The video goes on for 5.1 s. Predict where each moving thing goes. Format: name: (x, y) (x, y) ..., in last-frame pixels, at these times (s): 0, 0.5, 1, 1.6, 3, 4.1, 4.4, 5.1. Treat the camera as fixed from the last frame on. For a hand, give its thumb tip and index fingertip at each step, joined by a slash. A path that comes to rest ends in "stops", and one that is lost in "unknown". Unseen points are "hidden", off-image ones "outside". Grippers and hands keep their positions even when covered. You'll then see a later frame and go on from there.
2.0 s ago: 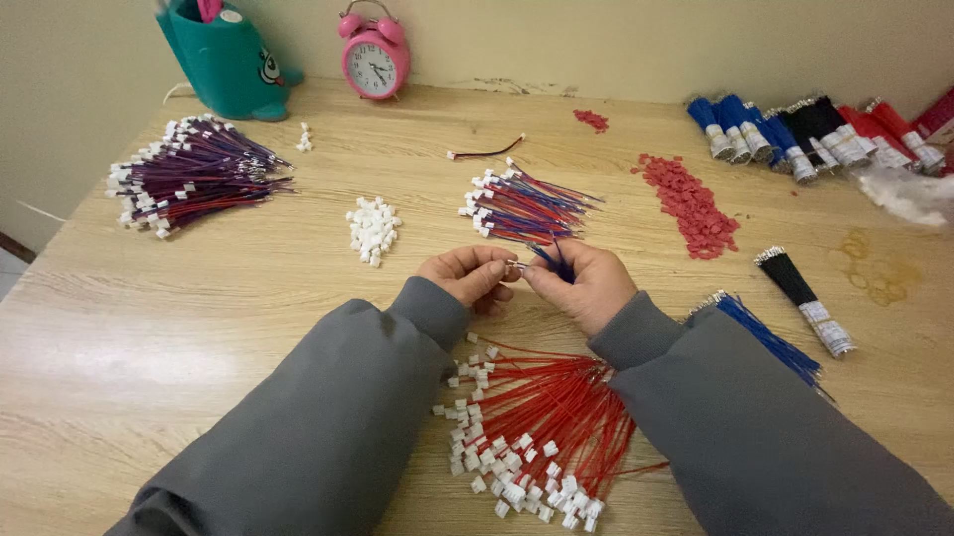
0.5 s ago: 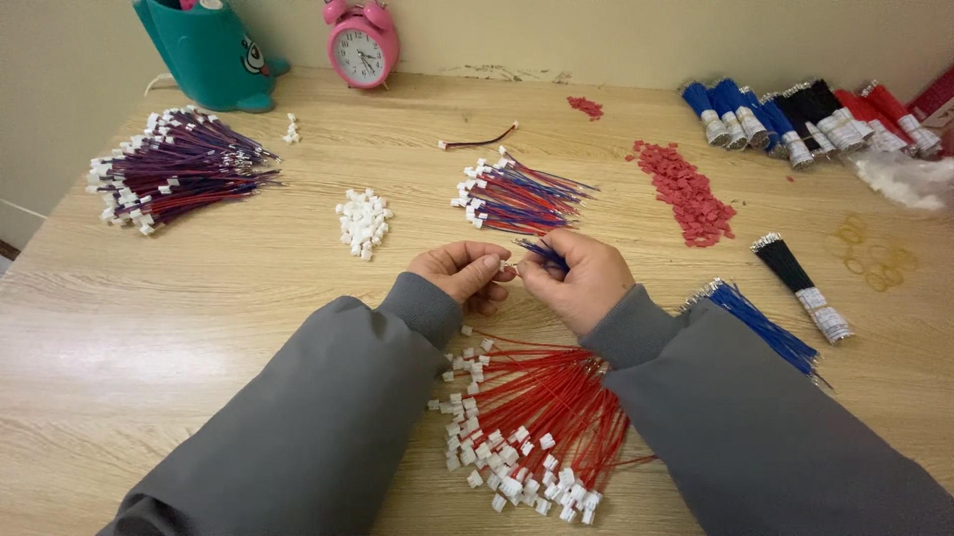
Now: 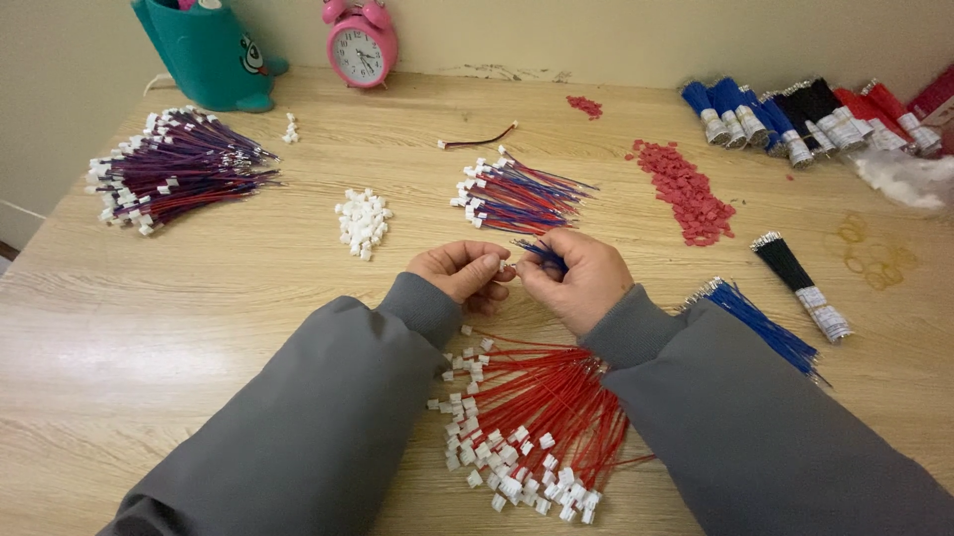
small bunch of blue wires: (547, 256) (538, 246) (576, 209) (524, 262) (541, 262) (534, 264) (606, 198) (545, 238)
red wire with white connector: (514, 341) (514, 341) (514, 341) (510, 289) (502, 273) (503, 270) (503, 261) (503, 261)
left hand: (498, 258)/(505, 256) (496, 252)/(498, 248) (469, 332)/(474, 301) (485, 279)/(489, 267) (486, 265)/(494, 261) (495, 266)/(498, 261) (490, 271)/(487, 224) (493, 350)/(493, 338)
right hand: (521, 267)/(529, 264) (522, 253)/(522, 254) (564, 215)/(560, 223) (517, 271)/(519, 275) (514, 269)/(519, 269) (513, 269)/(517, 274) (584, 195)/(572, 210) (537, 242)/(541, 263)

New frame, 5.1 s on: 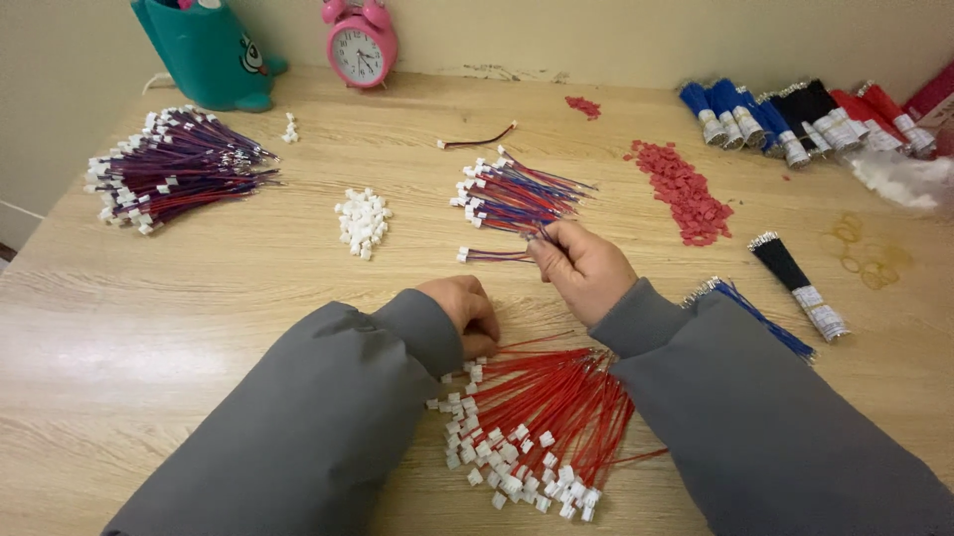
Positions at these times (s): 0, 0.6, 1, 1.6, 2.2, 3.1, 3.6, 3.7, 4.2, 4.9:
small bunch of blue wires: (543, 237) (530, 264) (539, 261) (542, 262) (540, 261) (546, 235) (537, 245) (528, 259) (533, 272) (531, 276)
red wire with white connector: (525, 342) (508, 280) (506, 282) (500, 267) (503, 267) (509, 261) (502, 265) (502, 265) (502, 265) hidden
red wire with white connector: hidden hidden hidden hidden hidden hidden (531, 344) (531, 344) (529, 334) (502, 285)
left hand: (491, 349)/(491, 337) (496, 281)/(496, 267) (497, 275)/(495, 268) (486, 267)/(486, 246) (488, 268)/(487, 247) (479, 256)/(475, 238) (485, 355)/(479, 326) (483, 355)/(479, 341) (483, 330)/(495, 316) (495, 278)/(491, 271)
right hand: (535, 241)/(539, 262) (513, 271)/(518, 279) (510, 272)/(515, 268) (517, 269)/(520, 268) (519, 274)/(522, 267) (531, 247)/(533, 245) (521, 252)/(520, 258) (518, 263)/(520, 271) (511, 280)/(514, 278) (509, 280)/(509, 284)

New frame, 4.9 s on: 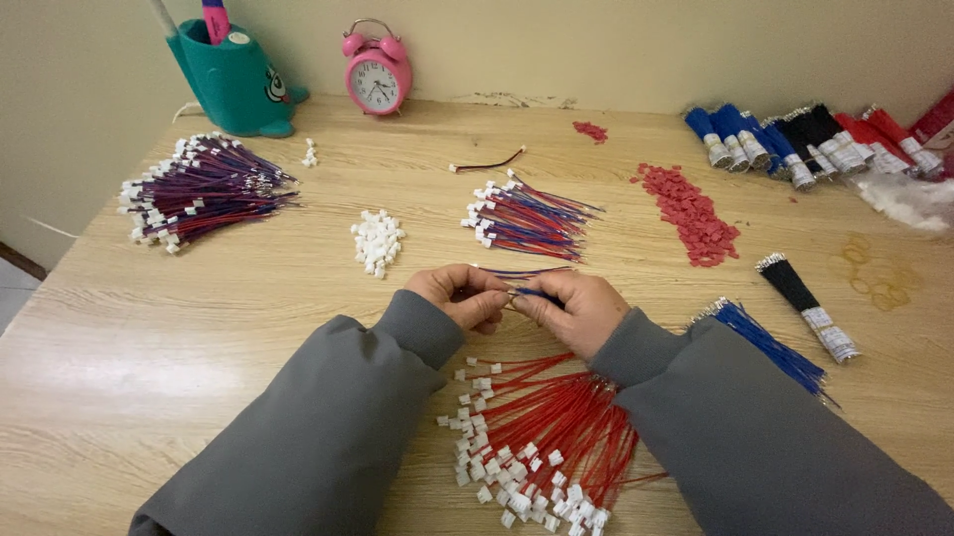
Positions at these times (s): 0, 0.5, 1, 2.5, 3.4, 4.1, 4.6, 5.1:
small bunch of blue wires: (540, 295) (546, 286) (547, 289) (541, 294) (542, 256) (519, 288) (522, 227) (531, 258)
pile of red wires with white connectors: (541, 439) (541, 439) (541, 439) (541, 439) (539, 418) (516, 365) (517, 377) (517, 377)
small pile of red and blue wires with connectors: (528, 220) (528, 220) (528, 220) (528, 220) (528, 220) (528, 220) (524, 193) (526, 191)
red wire with white connector: (511, 304) (507, 295) (508, 296) (510, 295) (503, 279) (503, 279) hidden hidden
left hand: (505, 297)/(501, 290) (494, 288)/(497, 279) (493, 287)/(498, 277) (499, 289)/(501, 278) outside/(640, 501) (554, 470)/(567, 476) (453, 276)/(458, 256) (485, 310)/(493, 307)
right hand: (519, 298)/(518, 302) (523, 298)/(526, 293) (524, 301)/(529, 299) (517, 298)/(527, 305) (548, 266)/(543, 276) (515, 297)/(508, 280) (519, 238)/(524, 234) (520, 268)/(517, 270)

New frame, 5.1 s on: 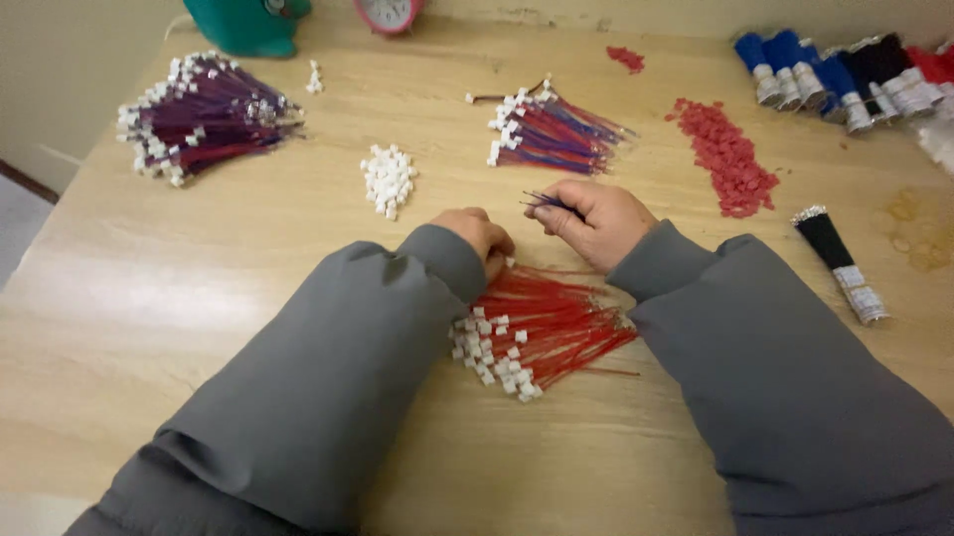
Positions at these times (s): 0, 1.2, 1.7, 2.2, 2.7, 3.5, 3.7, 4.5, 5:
small bunch of blue wires: (553, 203) (556, 197) (552, 191) (550, 193) (547, 202) (557, 158) (552, 168) (558, 190) (558, 191)
red wire with white connector: (552, 271) (518, 203) (517, 202) (516, 200) (518, 202) (526, 193) (526, 193) hidden hidden
red wire with white connector: hidden hidden hidden hidden hidden (540, 266) (540, 259) (520, 207) (516, 200)
left hand: (501, 254)/(509, 251) (502, 201)/(507, 189) (502, 203)/(511, 194) (502, 197)/(513, 191) (507, 201)/(515, 196) (514, 256)/(515, 244) (513, 251)/(511, 242) (509, 206)/(509, 199) (496, 199)/(506, 190)
right hand: (540, 213)/(537, 214) (539, 201)/(540, 202) (536, 198)/(540, 197) (530, 200)/(532, 198) (526, 204)/(530, 204) (567, 170)/(564, 162) (555, 185)/(550, 182) (536, 200)/(535, 193) (537, 200)/(537, 194)

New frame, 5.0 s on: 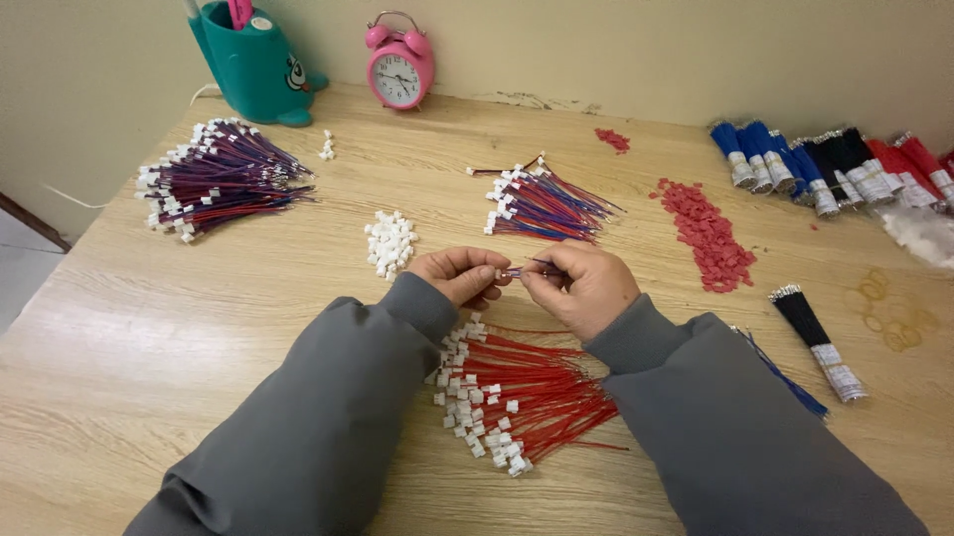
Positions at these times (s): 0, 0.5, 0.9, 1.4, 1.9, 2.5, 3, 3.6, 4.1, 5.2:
small bunch of blue wires: (550, 270) (550, 269) (546, 272) (548, 271) (549, 264) (551, 271) (549, 272) (549, 270) (547, 269) (536, 252)
right hand: (530, 277)/(530, 271) (529, 275)/(531, 274) (524, 278)/(528, 276) (522, 276)/(526, 275) (527, 268)/(531, 267) (526, 273)/(531, 277) (527, 274)/(535, 281) (526, 277)/(528, 278) (523, 276)/(524, 277) (536, 254)/(527, 253)

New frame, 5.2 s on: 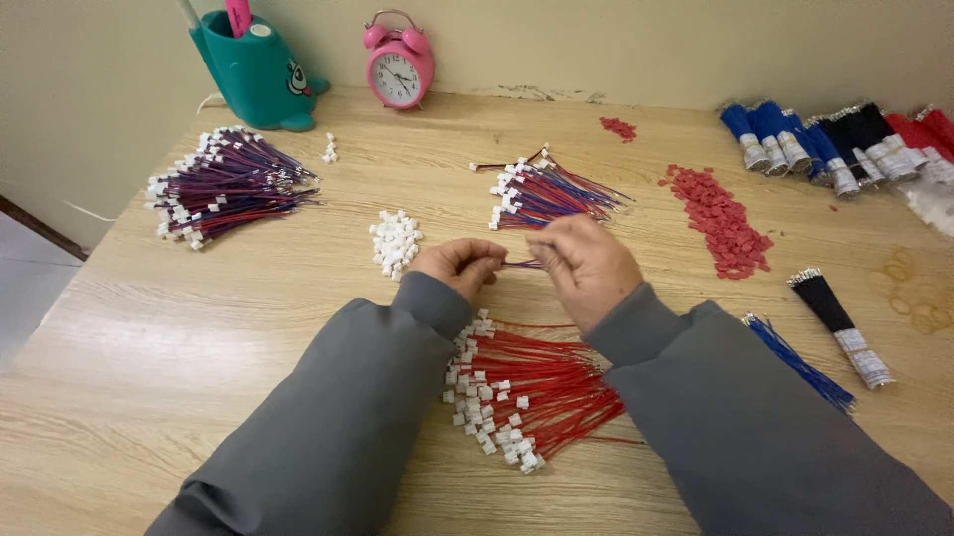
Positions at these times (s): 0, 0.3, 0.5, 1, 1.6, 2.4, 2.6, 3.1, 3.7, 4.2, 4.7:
small bunch of blue wires: (540, 244) (524, 274) (538, 266) (527, 280) (528, 282) (528, 283) (528, 280) (538, 270) stops
red wire with white connector: (534, 325) (534, 325) (534, 325) (523, 323) (510, 297) (511, 291) (511, 293) (509, 284) stops
left hand: (496, 261)/(504, 250) (482, 298)/(498, 269) (487, 315)/(498, 301) (487, 310)/(495, 302) (490, 299)/(499, 287) (506, 285)/(509, 278) (503, 285)/(505, 278) (496, 271)/(499, 258) (492, 273)/(498, 261) (497, 272)/(503, 260) (500, 277)/(506, 264)
right hand: (540, 246)/(530, 246) (524, 281)/(519, 282) (531, 273)/(531, 266) (522, 301)/(527, 296) (523, 292)/(524, 286) (514, 294)/(514, 294) (519, 292)/(518, 287) (523, 279)/(525, 275) stops

